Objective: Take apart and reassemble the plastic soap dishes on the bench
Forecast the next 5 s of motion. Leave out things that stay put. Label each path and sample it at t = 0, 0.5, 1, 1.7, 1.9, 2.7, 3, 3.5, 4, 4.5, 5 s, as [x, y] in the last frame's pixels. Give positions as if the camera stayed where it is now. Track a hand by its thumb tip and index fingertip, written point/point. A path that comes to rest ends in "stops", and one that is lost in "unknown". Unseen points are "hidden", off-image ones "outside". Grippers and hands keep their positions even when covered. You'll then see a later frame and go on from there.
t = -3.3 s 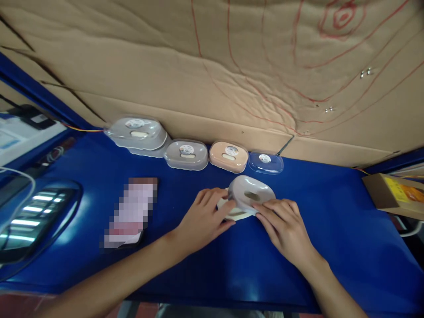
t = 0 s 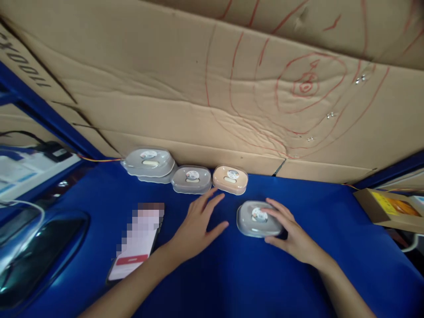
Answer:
clear soap dish lid with sticker: [259, 216] [267, 192] [266, 183] stops
light gray slotted soap dish insert: [259, 221] [266, 197] [266, 186] stops
clear soap dish lid with sticker: [192, 177] [194, 192] [231, 231] [203, 199] stops
taupe gray slotted soap dish insert: [191, 181] [193, 196] [231, 234] [233, 242] [234, 244] [230, 228] [226, 220] [224, 223] stops
cream soap dish base: hidden hidden hidden [232, 240] [231, 242] [239, 251] [233, 251] [227, 269] [228, 269] [227, 279] [224, 278]
left hand: [223, 221]/[223, 196] [208, 209]/[211, 197] [227, 256]/[238, 218] [234, 267]/[239, 222] [238, 273]/[241, 227] [233, 241]/[229, 218] [230, 240]/[226, 220] [225, 244]/[226, 222] [220, 221]/[212, 201] [229, 236]/[221, 207] [232, 247]/[233, 219]
right hand: [267, 233]/[263, 211] [267, 222]/[261, 214] [259, 234]/[255, 211] [247, 265]/[244, 223] [247, 270]/[245, 222] [269, 235]/[258, 233] [256, 251]/[246, 245] [250, 284]/[246, 283] [243, 293]/[238, 270] [240, 282]/[230, 254] [246, 275]/[241, 264]

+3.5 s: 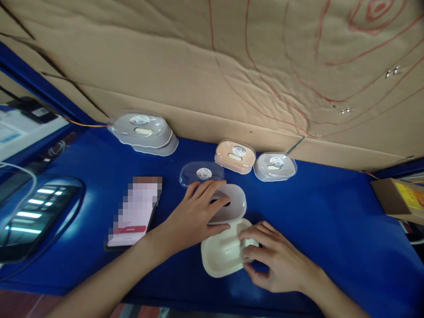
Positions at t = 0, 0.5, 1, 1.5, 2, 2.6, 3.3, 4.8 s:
taupe gray slotted soap dish insert: [225, 202] [223, 202] [221, 207] [223, 206] [186, 179] stops
cream soap dish base: [227, 248] [227, 248] [225, 258] [223, 260] [213, 242] [199, 220] [164, 226] [164, 226]
clear soap dish lid with sticker: [236, 154] [236, 154] [236, 154] [236, 154] [236, 154] [243, 189] [259, 196] [236, 158]
peach slotted soap dish insert: [235, 157] [235, 157] [235, 157] [235, 157] [235, 157] [240, 192] [246, 221] [243, 229]
left hand: [226, 223]/[228, 201] [222, 200]/[214, 179] [230, 215]/[223, 186] [234, 227]/[236, 200] [222, 241]/[229, 211] [205, 213]/[218, 196] [233, 236]/[240, 196] [235, 221]/[237, 215]
right hand: [249, 262]/[245, 261] [241, 270]/[237, 248] [239, 259]/[230, 232] [246, 256]/[241, 245] [257, 208]/[252, 199] [241, 204]/[245, 184] [257, 211]/[257, 186] [262, 237]/[252, 237]

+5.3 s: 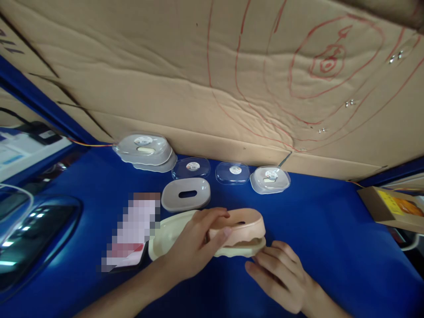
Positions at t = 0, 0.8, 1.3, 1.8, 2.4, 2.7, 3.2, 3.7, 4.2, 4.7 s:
clear soap dish lid with sticker: [271, 177] [271, 177] [271, 177] [273, 186] [277, 204] [279, 212] [276, 200] [268, 179] stops
light gray slotted soap dish insert: [270, 180] [270, 180] [270, 180] [272, 190] [274, 207] [248, 244] [254, 281] [252, 253] [286, 221] [277, 205]
cream soap dish base: hidden hidden hidden hidden hidden [245, 245] [253, 282] [251, 253] [257, 273] [253, 260]
peach slotted soap dish insert: [238, 225] [234, 202] [234, 198] stops
cream soap dish base: [240, 249] [235, 235] [230, 229] stops
left hand: [228, 228]/[229, 215] [218, 215]/[232, 209] [223, 218]/[219, 194] [235, 247]/[237, 213] [240, 256]/[230, 202] [239, 282]/[239, 214] outside/[262, 248] [245, 294]/[244, 220] [241, 304]/[259, 246] [249, 295]/[256, 246]
right hand: [258, 266]/[247, 268] [250, 259]/[234, 252] [265, 209]/[262, 190] [271, 206]/[277, 184] [275, 231]/[282, 199] [291, 245]/[280, 207] [283, 216]/[283, 212] [272, 295]/[255, 227] [286, 241]/[279, 218] [272, 278]/[262, 226]

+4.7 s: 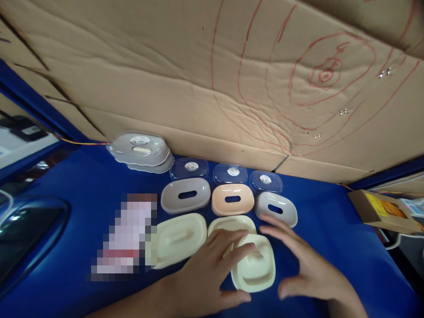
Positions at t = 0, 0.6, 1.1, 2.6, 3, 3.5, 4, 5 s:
cream soap dish base: [253, 262] [274, 299] [286, 285] [291, 240] stops
clear soap dish lid with sticker: [189, 169] [189, 169] [189, 169] [189, 169] [189, 169] [189, 169] [188, 177] [187, 239]
taupe gray slotted soap dish insert: [185, 195] [185, 195] [185, 195] [185, 195] [176, 199] [188, 242] [190, 243] [184, 245]
cream soap dish base: [178, 239] [178, 239] [178, 239] [178, 239] [167, 253] [183, 248] [185, 246] hidden
cream soap dish base: [231, 227] [231, 227] [237, 234] [232, 250] stops
left hand: [248, 298]/[256, 249] [249, 299]/[258, 280] [236, 262]/[241, 262] [168, 269]/[192, 260] [173, 258]/[175, 240] [189, 262]/[191, 238] [187, 262]/[189, 236] [188, 263]/[179, 229]
right hand: [270, 280]/[261, 229] [273, 304]/[242, 262] [272, 259]/[273, 257] [215, 234]/[204, 219] [190, 213]/[185, 208] [192, 266]/[195, 262] [187, 190]/[181, 173] [193, 263]/[181, 235]

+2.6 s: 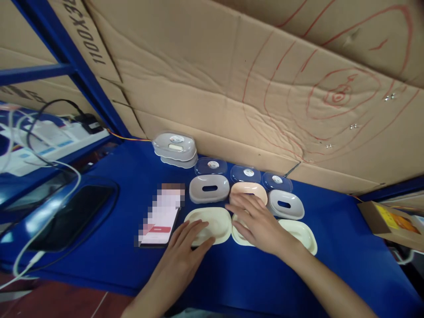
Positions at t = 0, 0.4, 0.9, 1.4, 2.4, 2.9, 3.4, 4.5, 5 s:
clear soap dish lid with sticker: [211, 167] [211, 167] [211, 167] [210, 174] [211, 223] stops
taupe gray slotted soap dish insert: [209, 188] [204, 189] [214, 225] [214, 227] [210, 227] stops
left hand: [195, 246]/[214, 241] [200, 237]/[204, 221] [211, 244]/[214, 224] [209, 244]/[213, 221] [210, 244]/[207, 213] [206, 240]/[200, 211] stops
right hand: [236, 221]/[226, 207] [214, 202]/[209, 198] [216, 244]/[217, 243] [208, 185]/[205, 169] [214, 246]/[206, 219] [216, 245]/[205, 219] [213, 249]/[202, 222] [216, 244]/[200, 224] [217, 246]/[202, 221]

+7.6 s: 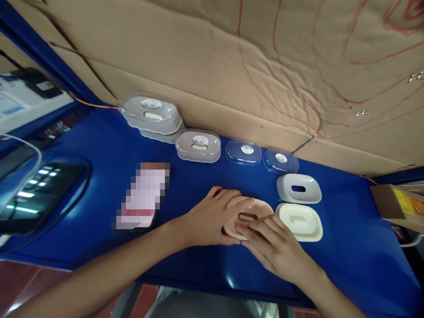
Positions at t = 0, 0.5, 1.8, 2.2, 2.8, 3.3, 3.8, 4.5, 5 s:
clear soap dish lid with sticker: [244, 152] [244, 152] [247, 189] [240, 202] [235, 203] stops
peach slotted soap dish insert: [248, 218] [244, 218] [236, 197] [237, 204] [233, 206] stops
cream soap dish base: [247, 218] [242, 217] [230, 199] hidden hidden hidden hidden hidden hidden
left hand: [242, 241]/[253, 204] [235, 236]/[249, 207] [230, 218]/[236, 190] [231, 230]/[241, 178] [225, 226]/[243, 185] [225, 229]/[242, 187] [227, 224]/[243, 186] stops
right hand: [246, 240]/[236, 227] [248, 246]/[238, 226] [254, 215]/[249, 193] [250, 222]/[239, 208] [246, 223]/[235, 207] [244, 225]/[232, 207] [243, 224]/[235, 202] [241, 224]/[234, 200] [241, 223]/[231, 204]

